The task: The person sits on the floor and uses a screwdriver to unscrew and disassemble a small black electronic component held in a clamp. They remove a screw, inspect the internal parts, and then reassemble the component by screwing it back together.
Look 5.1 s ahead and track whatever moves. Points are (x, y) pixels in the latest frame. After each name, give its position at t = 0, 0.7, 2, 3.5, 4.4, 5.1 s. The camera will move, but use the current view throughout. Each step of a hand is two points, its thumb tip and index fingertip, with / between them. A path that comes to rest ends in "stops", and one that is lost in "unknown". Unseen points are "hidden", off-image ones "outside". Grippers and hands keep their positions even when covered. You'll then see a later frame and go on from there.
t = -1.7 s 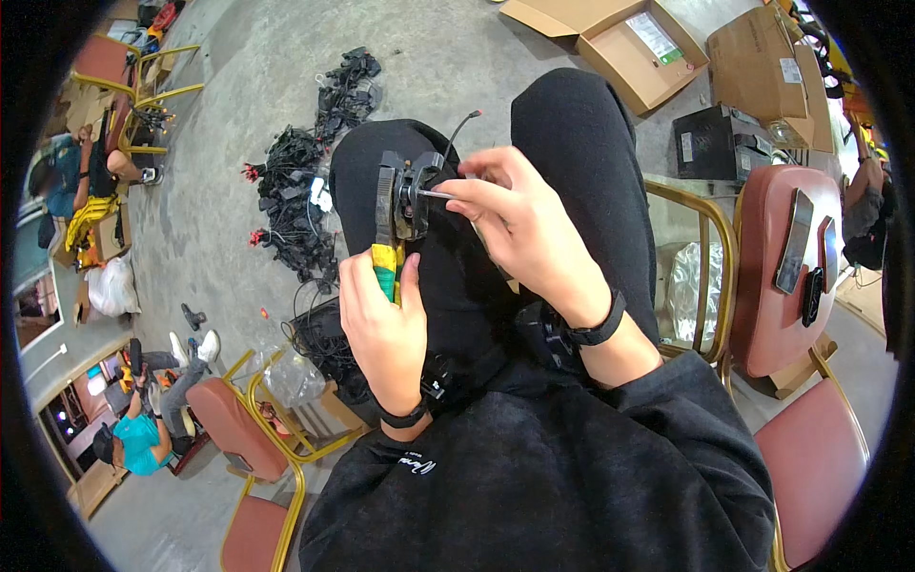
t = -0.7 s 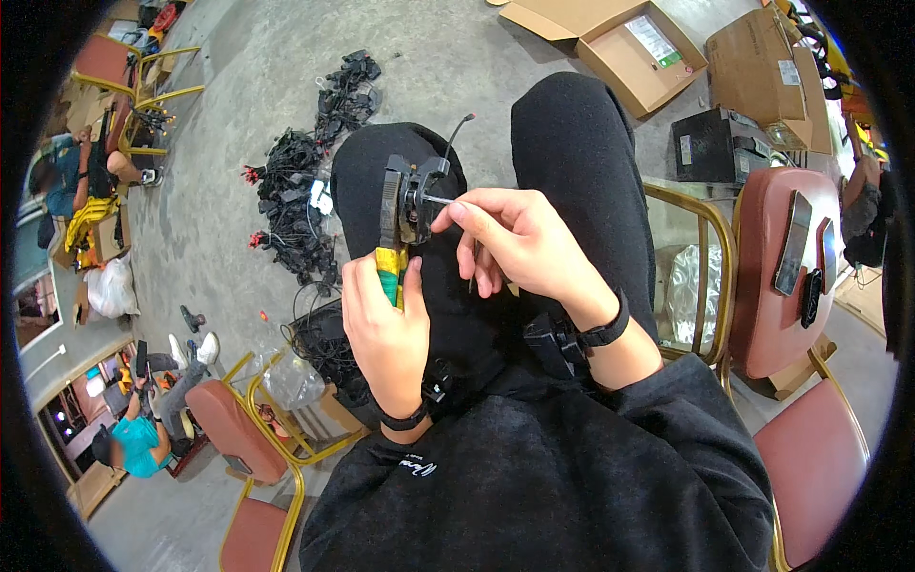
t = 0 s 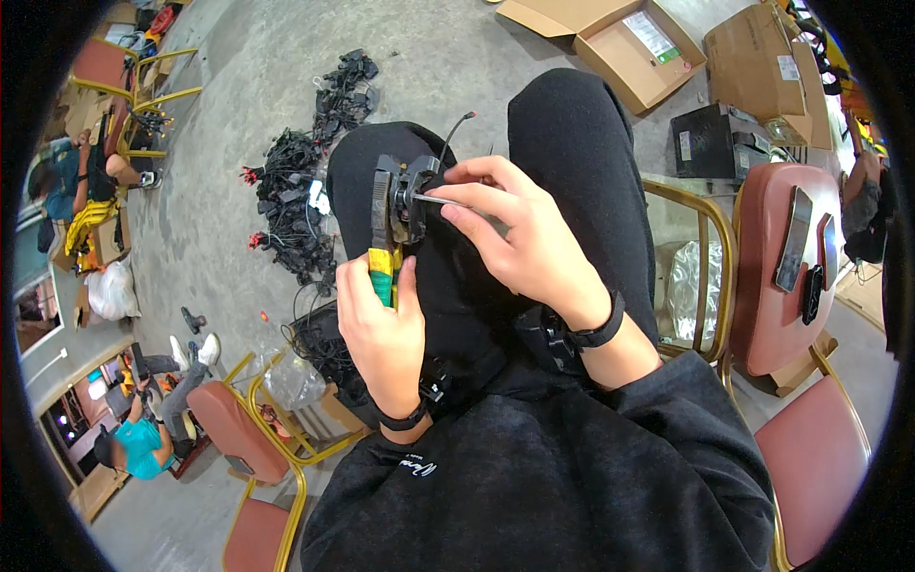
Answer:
right hand: (449, 214)/(441, 195) (454, 197)/(435, 232) (459, 193)/(432, 226) (455, 206)/(449, 197) (452, 211)/(445, 211) (455, 213)/(451, 210)

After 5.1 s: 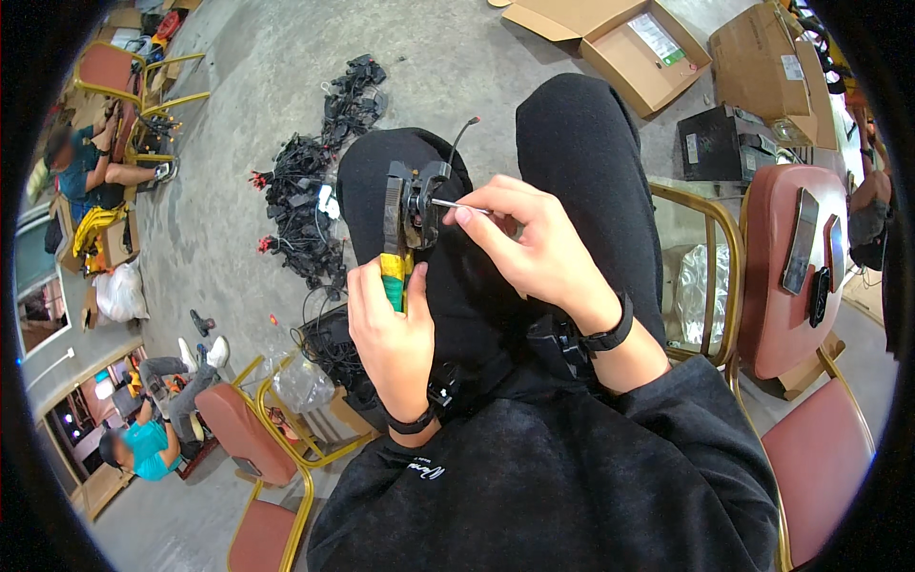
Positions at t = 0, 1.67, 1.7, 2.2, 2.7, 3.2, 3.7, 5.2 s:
right hand: (462, 218)/(459, 216) (462, 203)/(443, 237) (461, 203)/(443, 237) (459, 205)/(438, 235) (457, 214)/(446, 220) (464, 215)/(457, 202) (460, 208)/(446, 234) (460, 204)/(445, 235)

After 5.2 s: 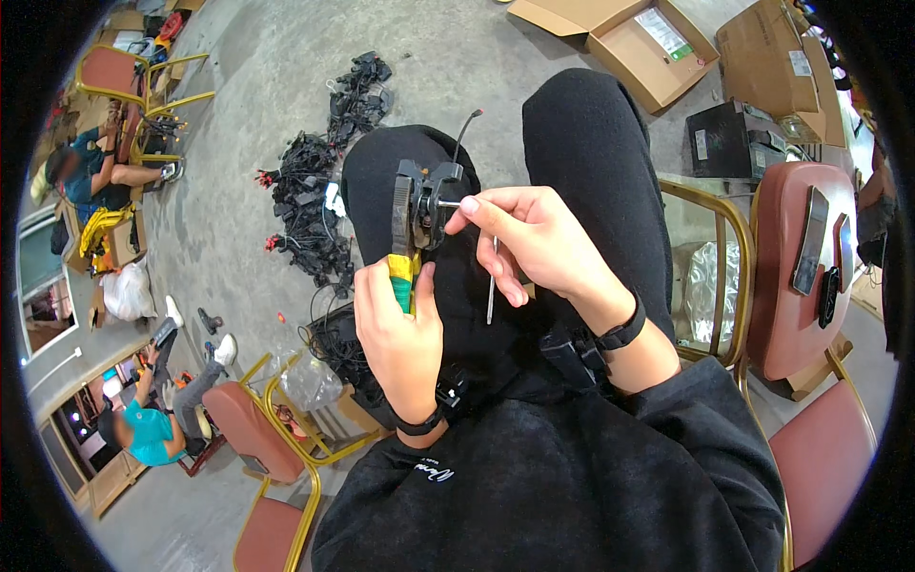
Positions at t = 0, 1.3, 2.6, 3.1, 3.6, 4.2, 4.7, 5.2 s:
right hand: (467, 202)/(452, 234) (463, 218)/(459, 212) (472, 220)/(461, 205) (468, 206)/(453, 218) (474, 205)/(456, 224) (475, 204)/(458, 223) (474, 202)/(454, 222) (476, 215)/(463, 227)

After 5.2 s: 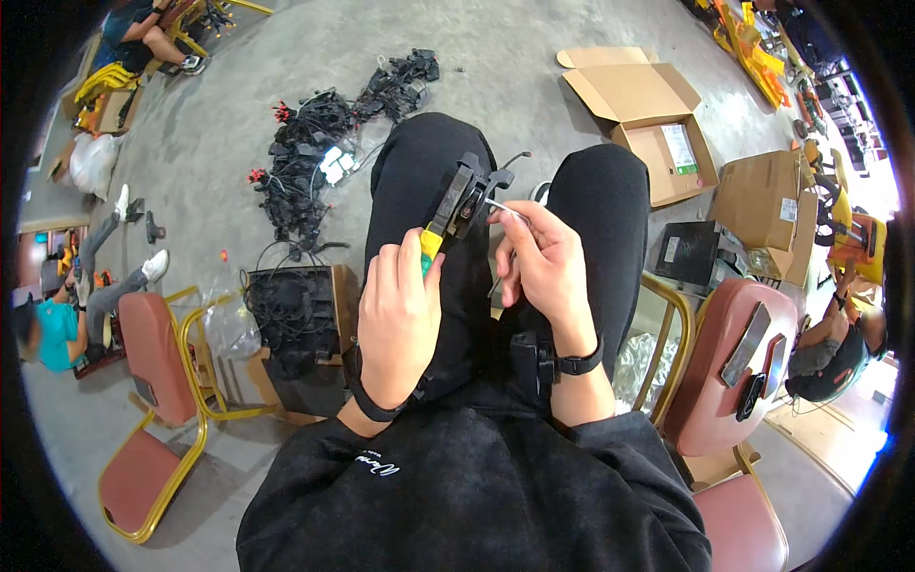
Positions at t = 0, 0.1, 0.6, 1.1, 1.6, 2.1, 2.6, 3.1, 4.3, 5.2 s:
pliers with green and yellow handles: (432, 239) (428, 241) (383, 322) (377, 251) (394, 218) (373, 221) (387, 212) hidden (382, 211) (392, 214)
black brake lever assembly with wire: (472, 197) (469, 199) (431, 264) (421, 206) (438, 180) (428, 185) (442, 175) hidden (434, 177) (443, 178)
silver L-shaped hex key: (515, 213) (510, 215) (485, 284) (470, 225) (490, 188) (494, 195) (485, 200) (481, 197) (491, 203) (493, 197)
left hand: (435, 260)/(414, 232) (433, 266)/(410, 238) (405, 324)/(376, 300) (394, 258)/(377, 232) (413, 228)/(391, 205) (390, 232)/(370, 208) (393, 227)/(382, 203) unknown
right hand: (507, 215)/(487, 221) (500, 222)/(486, 223) (473, 293)/(471, 271) (466, 232)/(453, 228) (491, 187)/(465, 197) (492, 194)/(463, 201) (480, 201)/(452, 208) (479, 199)/(451, 206) (478, 209)/(469, 201) (491, 193)/(456, 208)

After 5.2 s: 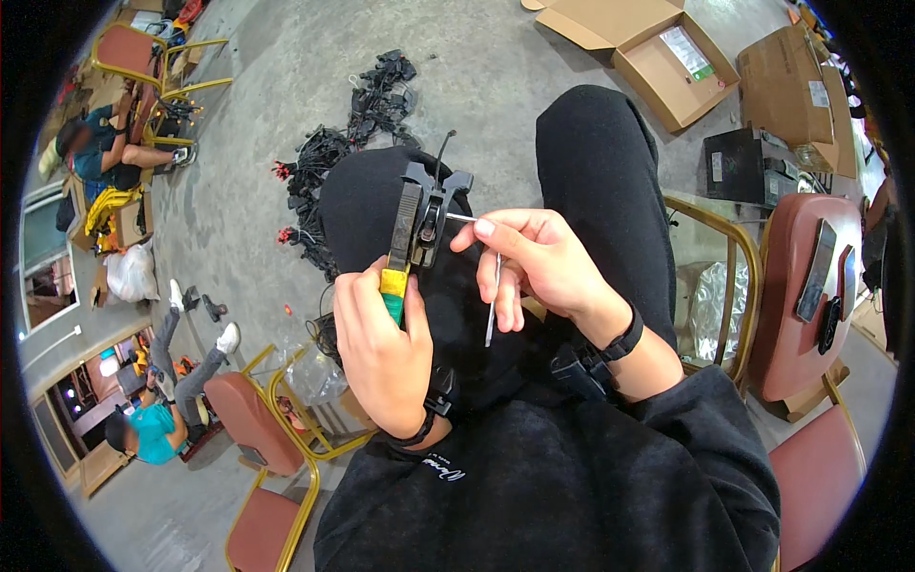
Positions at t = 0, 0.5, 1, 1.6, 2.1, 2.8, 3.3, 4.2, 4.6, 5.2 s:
right hand: (482, 222)/(455, 247) (477, 232)/(455, 234) (479, 230)/(452, 237) (475, 238)/(465, 219) (476, 237)/(457, 252) (485, 223)/(457, 260) (473, 239)/(459, 223) (489, 223)/(453, 270) stops

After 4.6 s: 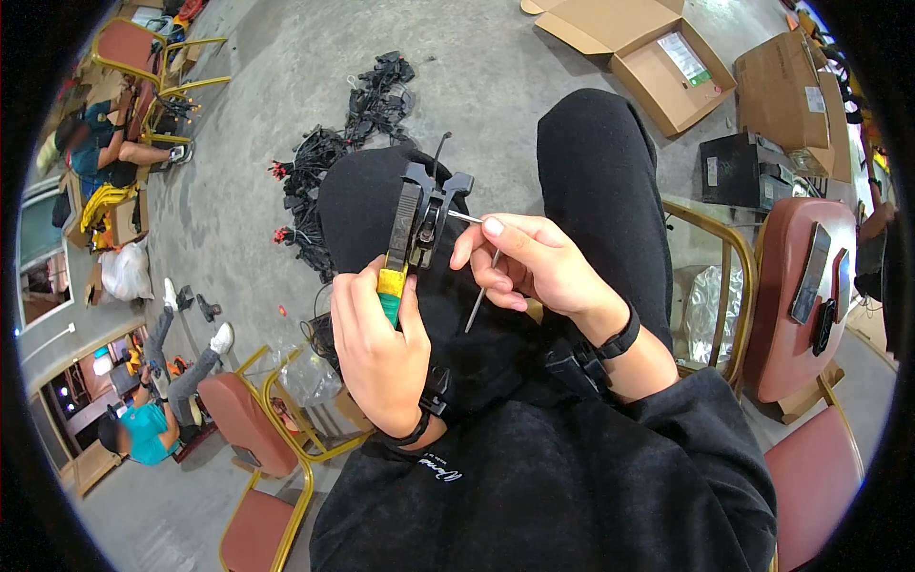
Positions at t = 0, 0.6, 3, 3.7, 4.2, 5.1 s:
right hand: (489, 218)/(456, 266) (489, 218)/(454, 266) (489, 215)/(451, 260) (472, 241)/(465, 227) (476, 240)/(478, 233) (487, 210)/(472, 264)

